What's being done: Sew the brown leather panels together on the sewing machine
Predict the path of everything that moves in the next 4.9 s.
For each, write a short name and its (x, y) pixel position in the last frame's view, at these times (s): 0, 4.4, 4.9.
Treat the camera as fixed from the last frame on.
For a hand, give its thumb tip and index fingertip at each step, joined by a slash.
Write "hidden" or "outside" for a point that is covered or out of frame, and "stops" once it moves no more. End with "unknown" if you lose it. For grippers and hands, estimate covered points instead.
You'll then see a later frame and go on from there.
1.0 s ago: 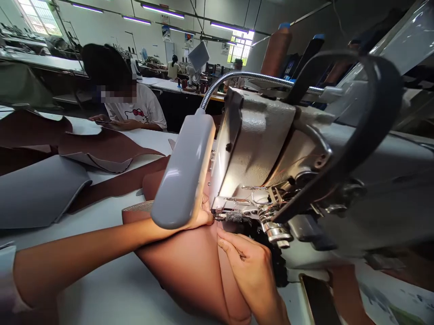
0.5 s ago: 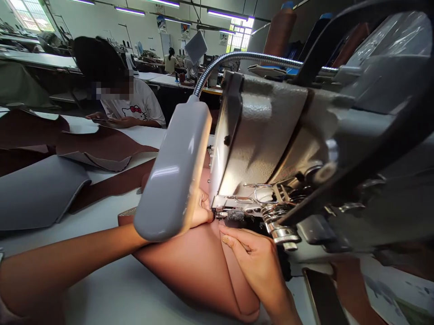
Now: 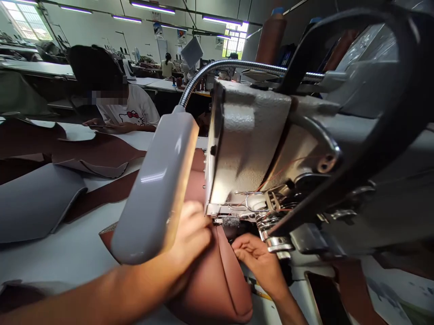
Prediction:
brown leather panel: (207, 253) (203, 212) (202, 211)
left hand: (217, 261)/(224, 257) (217, 254)/(222, 245) (222, 271)/(227, 243)

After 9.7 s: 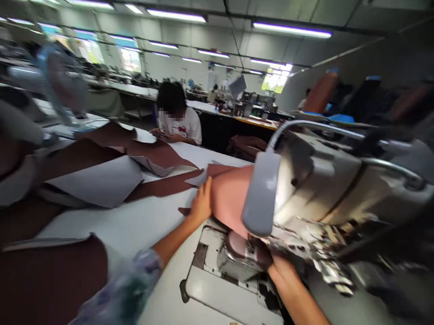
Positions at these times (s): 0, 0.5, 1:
brown leather panel: (51, 280) (51, 280) (145, 303)

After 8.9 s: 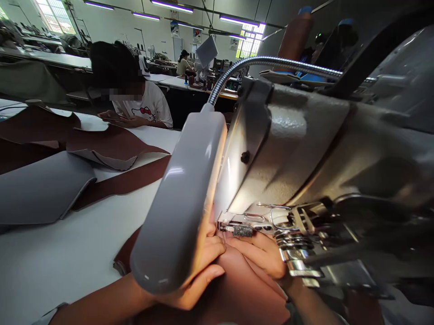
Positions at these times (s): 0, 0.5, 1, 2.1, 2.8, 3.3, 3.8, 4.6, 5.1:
brown leather panel: (220, 284) (227, 282) (226, 281) (139, 241) (140, 222) (199, 193) (139, 218) (144, 218) (143, 216)
left hand: (215, 261)/(224, 248) (216, 274)/(226, 250) (222, 288)/(229, 259) (205, 259)/(224, 248) (196, 227)/(215, 238) (197, 215)/(218, 234) (197, 216)/(220, 234) (207, 220)/(220, 240) (204, 222)/(218, 240)

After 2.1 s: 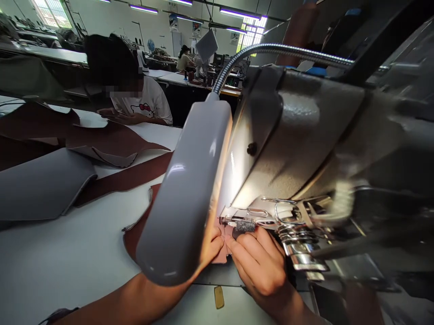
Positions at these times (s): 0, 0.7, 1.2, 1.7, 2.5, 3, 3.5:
brown leather panel: (141, 237) (141, 218) (200, 189) (141, 214) (145, 214) (145, 212) (136, 209)
left hand: (207, 254)/(226, 243) (197, 222)/(217, 233) (198, 211)/(220, 229) (199, 212)/(221, 230) (209, 216)/(221, 236) (206, 217)/(219, 235) (198, 210)/(214, 226)

